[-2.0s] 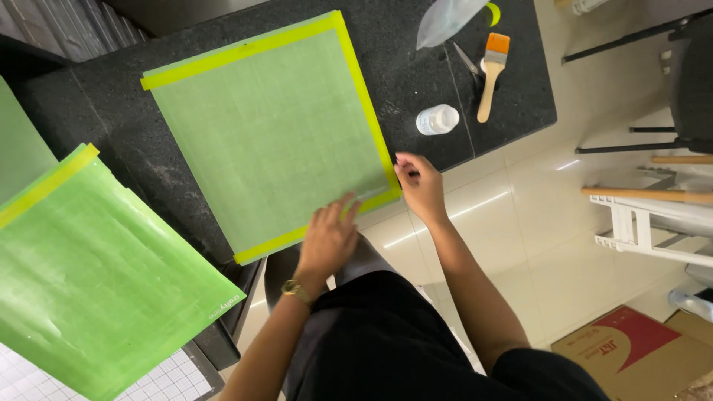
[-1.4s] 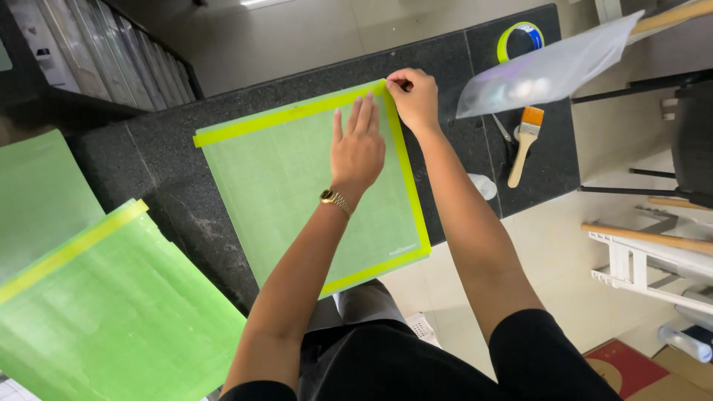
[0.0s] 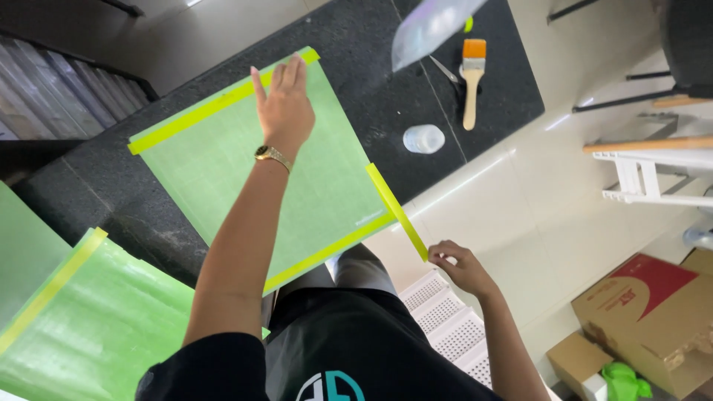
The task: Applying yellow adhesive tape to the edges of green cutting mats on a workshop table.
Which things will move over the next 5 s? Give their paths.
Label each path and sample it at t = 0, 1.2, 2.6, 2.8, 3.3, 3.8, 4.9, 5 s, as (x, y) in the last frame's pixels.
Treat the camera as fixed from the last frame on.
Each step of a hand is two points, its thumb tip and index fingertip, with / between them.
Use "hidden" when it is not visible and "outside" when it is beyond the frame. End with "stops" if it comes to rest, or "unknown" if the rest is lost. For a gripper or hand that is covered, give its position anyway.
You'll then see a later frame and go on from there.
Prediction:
yellow tape strip: (398, 212) (558, 327) (497, 307) (441, 359) outside outside outside outside
left hand: (296, 95)/(300, 59) (492, 285)/(504, 258) (426, 307)/(422, 285) (360, 347)/(357, 352) outside outside outside outside
right hand: (433, 257)/(422, 257) (599, 352)/(603, 352) (579, 317)/(589, 315) (524, 362)/(535, 362) outside outside outside outside

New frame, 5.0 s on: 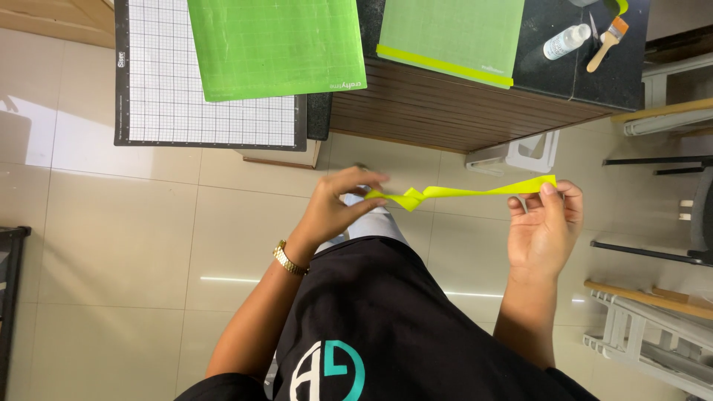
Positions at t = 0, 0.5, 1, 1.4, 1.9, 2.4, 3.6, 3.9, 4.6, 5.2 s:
yellow tape strip: (459, 193) (493, 189) (517, 188) (525, 158) (507, 197) (504, 168) (429, 176) (420, 172) (455, 189) (433, 179)
left hand: (388, 206)/(390, 178) (384, 198)/(393, 203) (399, 226)/(404, 216) (425, 235)/(422, 182) (487, 199)/(499, 202) (459, 181)/(475, 171) (388, 170)/(406, 159) (379, 168)/(386, 146) (400, 192)/(407, 184) (399, 189)/(401, 174)
right hand: (544, 185)/(555, 190) (588, 189)/(599, 199) (608, 166)/(625, 176) (542, 160)/(598, 152) (527, 171)/(561, 162) (564, 143)/(601, 145) (466, 204)/(468, 190) (470, 206)/(470, 211) (539, 195)/(520, 202) (485, 176)/(494, 161)

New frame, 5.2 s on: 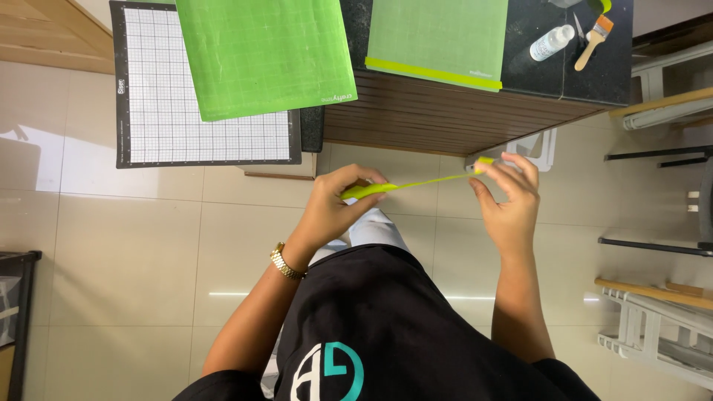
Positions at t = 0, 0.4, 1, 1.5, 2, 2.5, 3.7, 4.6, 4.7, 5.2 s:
yellow tape strip: (417, 184) (403, 202) (426, 195) (393, 199) (419, 207) (432, 199) (436, 195) (365, 117) (341, 106) (285, 95)
left hand: (383, 196)/(384, 182) (365, 192)/(362, 179) (389, 231)/(391, 210) (336, 174)/(362, 167) (368, 201)/(367, 191) (367, 206)/(367, 193) (363, 251)/(355, 246) (284, 157)/(273, 163) (266, 138)/(253, 137) (211, 109)/(208, 111)
right hand: (469, 179)/(477, 164) (479, 232)/(478, 238) (474, 187)/(477, 158) (447, 225)/(454, 224) (493, 234)/(487, 238) (524, 208)/(512, 226) (538, 170)/(518, 191) (427, 93)/(437, 74) (410, 73)/(421, 60) (356, 72)/(356, 78)

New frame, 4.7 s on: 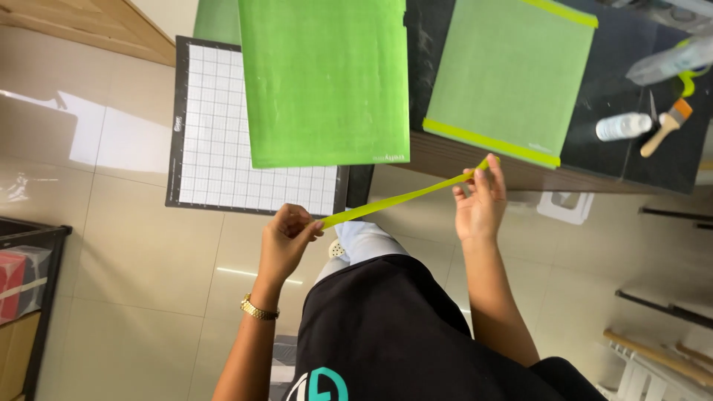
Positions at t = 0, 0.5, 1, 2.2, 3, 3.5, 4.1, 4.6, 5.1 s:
yellow tape strip: (402, 198) (342, 163) (319, 147) (261, 137) (269, 134) stops
left hand: (324, 225)/(310, 220) (268, 171)/(264, 170) (237, 136)/(237, 140) (173, 101)/(180, 106) (196, 107)/(190, 105) stops
right hand: (478, 171)/(491, 157) (416, 143)/(415, 148) (391, 143)/(392, 147) (333, 160)/(338, 158) (336, 152)/(343, 153) stops

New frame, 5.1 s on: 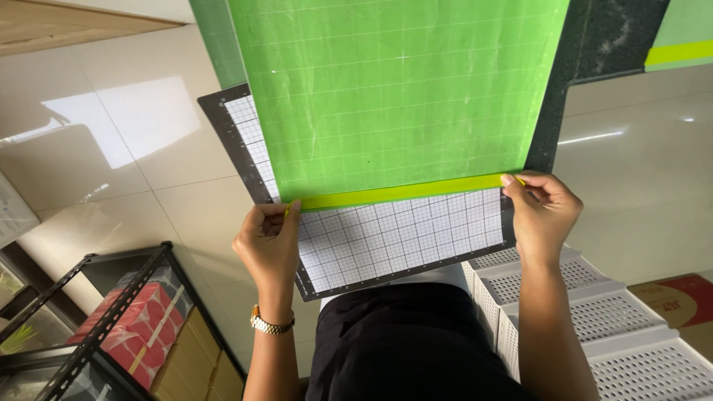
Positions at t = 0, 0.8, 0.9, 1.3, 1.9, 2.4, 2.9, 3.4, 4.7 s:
yellow tape strip: (402, 192) (403, 192) (404, 191) (408, 193) (393, 205) (399, 201) (401, 202) (401, 202) (456, 185)
bright green cutting mat: (402, 60) (402, 60) (402, 60) (402, 60) (402, 60) (402, 60) (402, 60) (402, 60) (490, 46)
left hand: (296, 204)/(291, 213) (297, 205)/(289, 210) (297, 204)/(290, 209) (295, 208)/(270, 210) (381, 249)/(369, 231) (411, 255)/(391, 208) (372, 254)/(342, 214) (322, 258)/(267, 226) (360, 259)/(287, 206)
right hand: (503, 178)/(514, 177) (507, 175)/(517, 174) (511, 173)/(527, 176) (520, 171)/(555, 162) (507, 192)/(516, 183) (414, 226)/(410, 199) (382, 233)/(381, 204) (475, 218)/(480, 199) (630, 155)/(649, 123)

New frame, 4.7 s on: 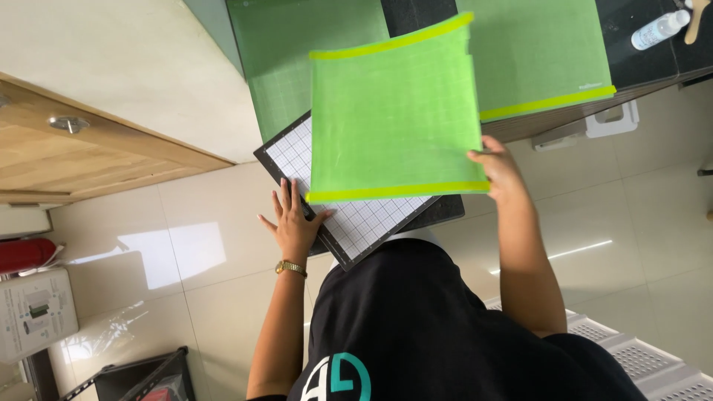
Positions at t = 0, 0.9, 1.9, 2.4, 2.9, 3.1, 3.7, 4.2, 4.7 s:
yellow tape strip: (398, 192) (318, 138) stops
bright green cutting mat: (394, 117) (382, 126) stops
left hand: (334, 212)/(293, 180) (335, 214)/(316, 189) outside outside outside outside outside outside outside
right hand: (479, 153)/(484, 138) (379, 212)/(375, 224) (683, 228)/(680, 227) (655, 77)/(661, 78) (561, 127)/(562, 134) (560, 89)/(563, 99) outside outside outside

